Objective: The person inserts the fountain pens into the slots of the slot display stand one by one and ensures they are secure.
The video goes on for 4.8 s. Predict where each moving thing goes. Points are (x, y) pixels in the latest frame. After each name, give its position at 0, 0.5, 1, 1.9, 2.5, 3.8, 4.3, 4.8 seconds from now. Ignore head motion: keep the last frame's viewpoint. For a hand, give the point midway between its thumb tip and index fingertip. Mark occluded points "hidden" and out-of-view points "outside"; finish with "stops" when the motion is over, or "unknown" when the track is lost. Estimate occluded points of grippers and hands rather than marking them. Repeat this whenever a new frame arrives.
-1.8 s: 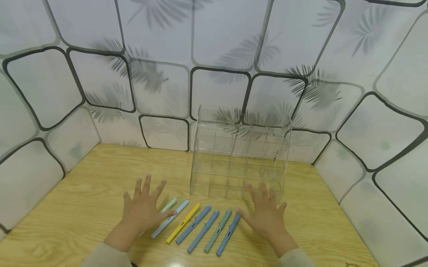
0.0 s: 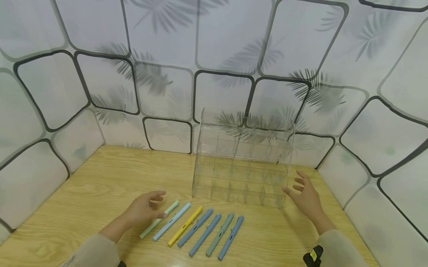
pale green fountain pen: (160, 220) (160, 220) (160, 219) (160, 200) (180, 178) (223, 131) (230, 136) (235, 139)
left hand: (167, 204) (168, 209) (169, 212) (169, 190) (184, 167) (217, 129) (226, 134) (230, 136)

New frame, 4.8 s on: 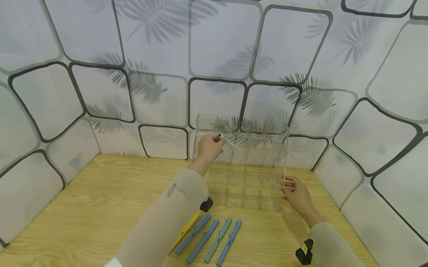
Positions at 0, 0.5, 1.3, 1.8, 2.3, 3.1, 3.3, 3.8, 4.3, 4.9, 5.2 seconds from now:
left hand: (225, 140) (226, 138) (224, 136) (224, 136) (221, 135) (192, 140) (184, 151) (175, 183) (177, 210) (179, 220) (178, 222)

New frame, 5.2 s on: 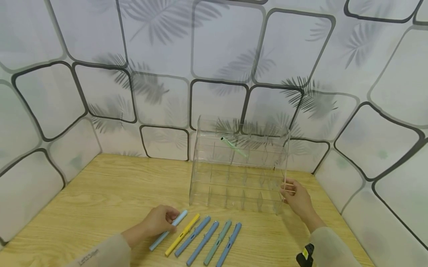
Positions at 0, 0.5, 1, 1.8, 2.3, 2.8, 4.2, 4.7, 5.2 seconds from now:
light blue fountain pen: (169, 230) (165, 226) (174, 219) (185, 158) (189, 133) (199, 133) (215, 144) stops
left hand: (178, 223) (175, 219) (180, 208) (180, 150) (183, 128) (196, 129) (212, 137) (209, 136) (206, 136)

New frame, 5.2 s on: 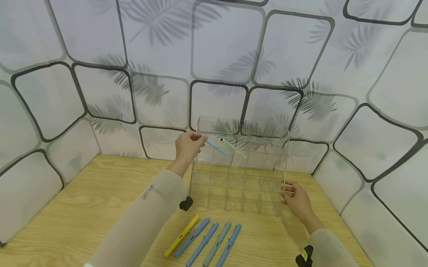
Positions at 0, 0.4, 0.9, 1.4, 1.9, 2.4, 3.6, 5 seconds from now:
left hand: (205, 137) (206, 136) (206, 135) (205, 136) (205, 137) (190, 136) (179, 200) (188, 225)

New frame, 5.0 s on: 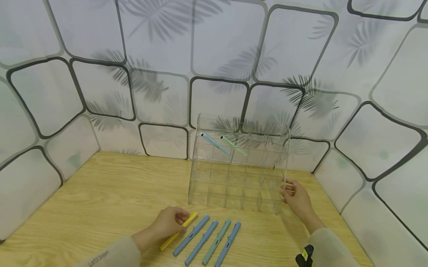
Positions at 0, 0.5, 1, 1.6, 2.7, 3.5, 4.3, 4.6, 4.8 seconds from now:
yellow fountain pen: (179, 231) (176, 222) (181, 212) (180, 171) (179, 130) (195, 139) (200, 141) stops
left hand: (187, 223) (184, 213) (184, 204) (175, 161) (173, 123) (191, 134) (196, 137) (193, 133) (192, 131)

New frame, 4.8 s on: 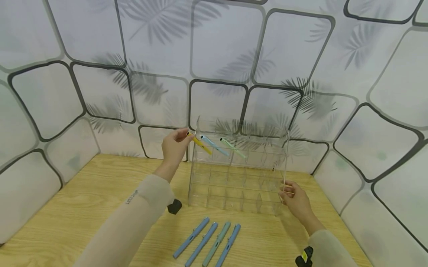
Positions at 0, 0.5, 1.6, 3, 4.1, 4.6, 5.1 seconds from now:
slate blue fountain pen: (191, 238) (191, 238) (191, 238) (191, 238) (191, 237) (188, 229) (197, 219)
left hand: (191, 133) (191, 133) (177, 141) (190, 215) (198, 229) (196, 221) (203, 211)

